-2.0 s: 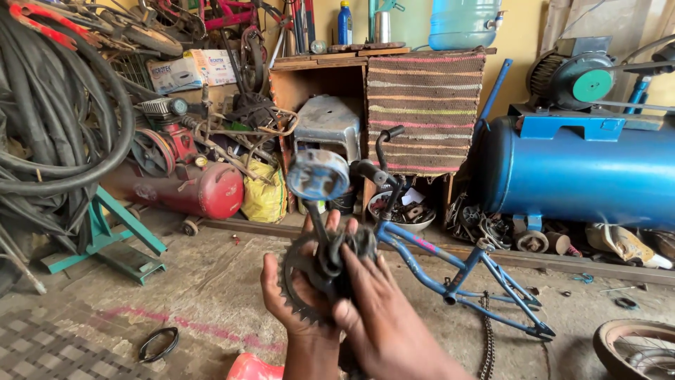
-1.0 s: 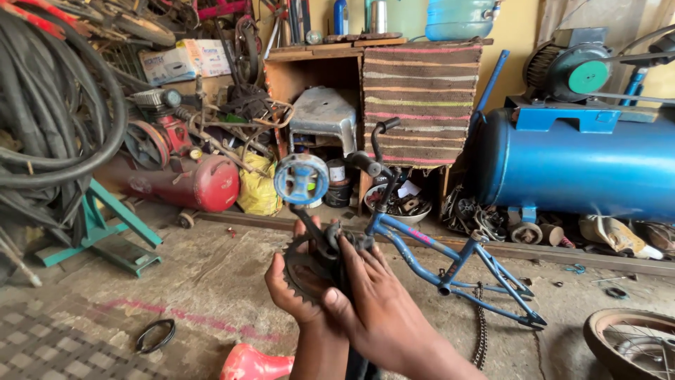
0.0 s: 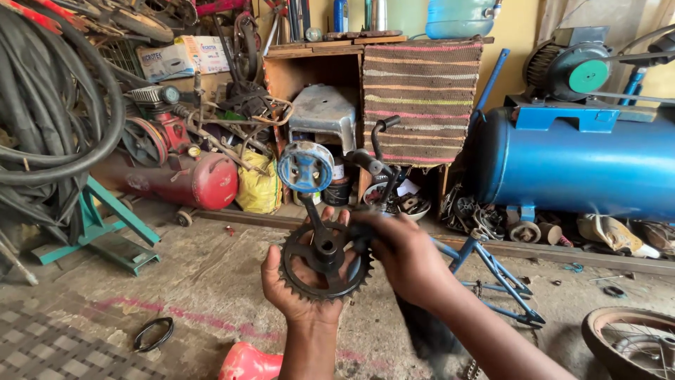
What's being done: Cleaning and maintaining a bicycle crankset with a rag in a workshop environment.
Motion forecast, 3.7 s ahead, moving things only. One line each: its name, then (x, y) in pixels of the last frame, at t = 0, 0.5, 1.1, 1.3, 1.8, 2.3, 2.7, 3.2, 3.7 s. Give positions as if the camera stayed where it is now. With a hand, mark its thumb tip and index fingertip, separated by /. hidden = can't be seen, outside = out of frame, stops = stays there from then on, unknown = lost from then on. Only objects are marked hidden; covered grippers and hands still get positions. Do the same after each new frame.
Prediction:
black crankset with blue pedal: (321, 236) (309, 242) (313, 236) (309, 239) (307, 240) (307, 236) (294, 234) (328, 231) (337, 227)
black rag: (413, 306) (356, 314) (371, 307) (358, 314) (372, 311) (414, 325) (407, 322) (330, 304) (319, 285)
left hand: (268, 247)/(320, 210) (266, 257)/(295, 224) (266, 252)/(303, 216) (265, 255)/(292, 218) (255, 254)/(288, 226) (241, 248)/(294, 233) (230, 254)/(284, 233) (263, 238)/(311, 209) (262, 245)/(316, 210)
right hand: (378, 244)/(364, 216) (369, 295)/(348, 262) (370, 273)/(346, 236) (360, 291)/(340, 255) (397, 262)/(393, 241) (415, 278)/(416, 269) (418, 271)/(408, 259) (329, 339)/(324, 304) (312, 319)/(310, 294)

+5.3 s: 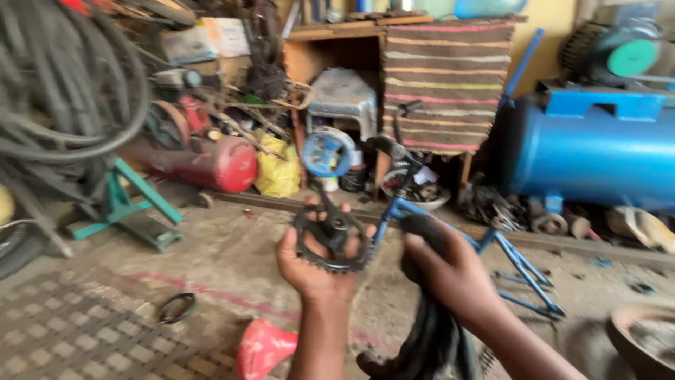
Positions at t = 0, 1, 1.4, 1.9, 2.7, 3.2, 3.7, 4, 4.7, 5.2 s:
black crankset with blue pedal: (332, 215) (309, 217) (299, 218) (307, 208) (313, 200) (307, 206) (309, 209) (307, 215) (322, 196) (335, 205)
black rag: (430, 322) (398, 309) (385, 303) (324, 278) (303, 236) (308, 244) (315, 244) (349, 279) (333, 226) (372, 295)
left hand: (283, 228)/(312, 201) (259, 275)/(294, 255) (237, 240)/(283, 207) (244, 233)/(281, 190) (268, 229)/(284, 189) (262, 228)/(271, 188) (269, 232)/(280, 191) (260, 234)/(279, 193) (303, 230)/(310, 187) (317, 237)/(333, 203)
right hand: (406, 238)/(401, 224) (411, 239)/(404, 209) (330, 193)/(331, 175) (326, 293)/(318, 267) (289, 259)/(288, 230) (304, 270)/(301, 240) (317, 270)/(309, 237) (352, 284)/(342, 257) (329, 256)/(336, 220) (324, 211)/(322, 193)

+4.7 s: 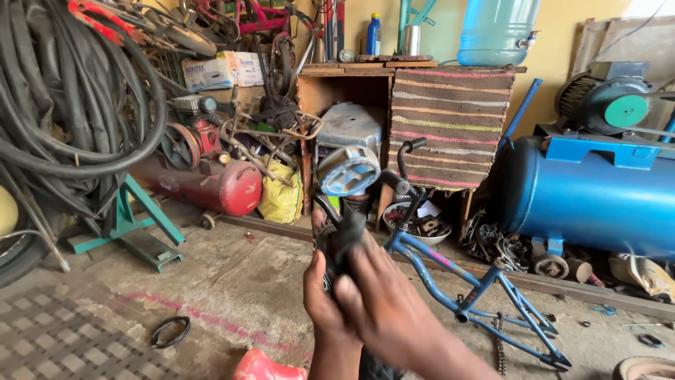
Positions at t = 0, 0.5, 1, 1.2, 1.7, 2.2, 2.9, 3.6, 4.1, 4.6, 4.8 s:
black crankset with blue pedal: (337, 224) (348, 233) (343, 228) (345, 231) (329, 257) (324, 260) (336, 264) (334, 263) (332, 263) (335, 268) (329, 270)
black rag: (348, 253) (384, 322) (360, 297) (369, 300) (382, 300) (385, 305) (352, 303) outside outside outside outside
left hand: (319, 256)/(325, 214) (331, 263)/(345, 230) (320, 257)/(329, 217) (316, 260)/(322, 216) (285, 250)/(331, 219) (286, 250)/(315, 219) (303, 260)/(342, 243) (300, 262)/(335, 244) (302, 254)/(326, 236) (302, 260)/(330, 244) (292, 260)/(319, 236)
right hand: (344, 282)/(350, 247) (341, 239)/(336, 220) (359, 279)/(356, 250) (363, 279)/(358, 258) (372, 273)/(362, 251) (400, 247)/(401, 237) (324, 323)/(323, 285) (331, 318)/(326, 278) (327, 312)/(322, 276) (332, 319)/(328, 284) (355, 337)/(337, 303)

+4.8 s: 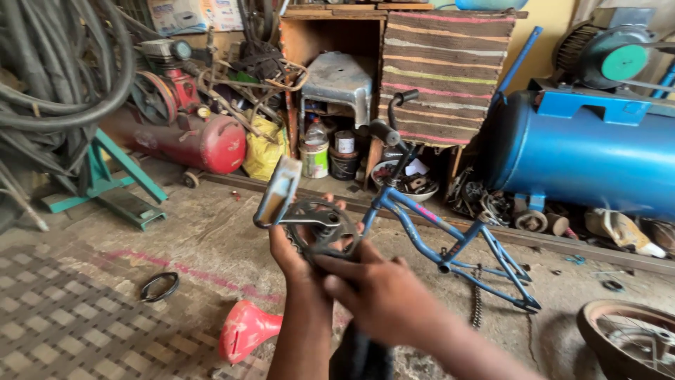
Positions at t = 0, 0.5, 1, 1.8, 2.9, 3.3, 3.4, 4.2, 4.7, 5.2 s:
black crankset with blue pedal: (310, 221) (327, 228) (323, 224) (306, 210) (325, 205) (353, 210) (354, 206) (342, 214) (336, 217) (355, 208)
black rag: (359, 338) (404, 283) (375, 296) (352, 310) (403, 280) (356, 285) (359, 274) (365, 236) (367, 294) (370, 279)
left hand: (271, 210)/(300, 187) (293, 203)/(330, 174) (294, 203)/(332, 179) (270, 201)/(309, 188) (297, 188)/(329, 204) (324, 199)/(341, 189) (325, 202)/(361, 192) (318, 208)/(370, 235) (303, 203)/(337, 213) (323, 199)/(366, 200)
right hand: (336, 282)/(318, 251) (368, 206)/(355, 184) (352, 217)/(343, 194) (341, 262)/(334, 237) (404, 253)/(406, 231) (353, 251)/(345, 224) (351, 246)/(347, 223) (345, 248)/(346, 233) (368, 253)/(364, 246) (365, 243)/(354, 224)

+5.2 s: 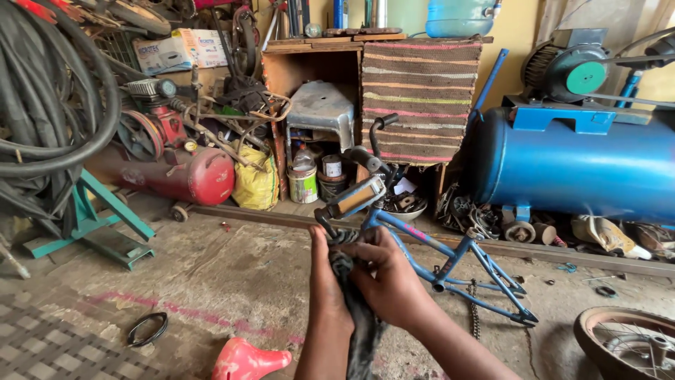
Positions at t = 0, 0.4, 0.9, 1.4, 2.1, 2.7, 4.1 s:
black crankset with blue pedal: (340, 234) (330, 236) (336, 236) (354, 245) (355, 249) (339, 242) (309, 245)
black rag: (359, 306) (363, 313) (364, 318) (369, 308) (370, 293) (362, 297) (323, 302)
left hand: (308, 228)/(350, 226) (312, 232)/(348, 236) (317, 233)/(353, 239) (322, 231)/(375, 239) (325, 231)/(371, 227) (310, 228)/(344, 217) (284, 230)/(315, 222)
right hand: (351, 270)/(340, 250) (358, 261)/(346, 247) (362, 260)/(349, 232) (367, 257)/(347, 245) (425, 211)/(421, 208) (393, 237)/(405, 232) (368, 225)/(363, 199)

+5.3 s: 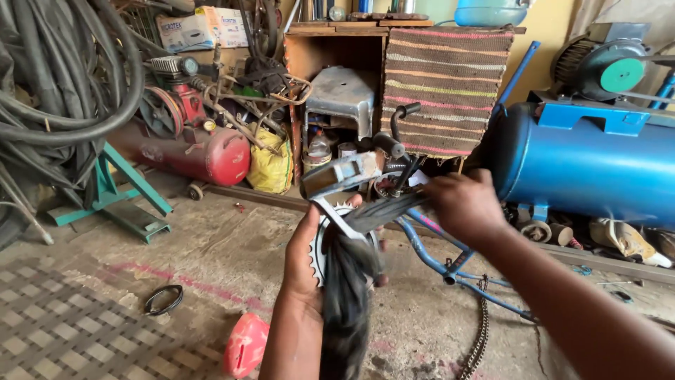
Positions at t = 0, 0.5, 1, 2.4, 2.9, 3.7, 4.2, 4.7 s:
black crankset with blue pedal: (344, 226) (351, 223) (324, 221) (392, 212) (388, 225) (312, 233) (346, 227) (381, 217)
black rag: (348, 274) (362, 295) (347, 283) (387, 291) (431, 282) (444, 291) (367, 222) (387, 307)
left hand: (311, 203)/(362, 201) (324, 208)/(350, 204) (284, 208)/(324, 202) (382, 220)/(362, 194) (369, 236)/(364, 199) (255, 237)/(330, 184) (308, 227)/(380, 202) (348, 223)/(392, 221)
right hand: (423, 209)/(416, 200) (362, 270)/(377, 251) (342, 332)/(360, 281) (383, 235)/(386, 220) (428, 249)/(427, 226) (482, 250)/(467, 235) (362, 263)/(352, 217) (378, 233)/(372, 189)

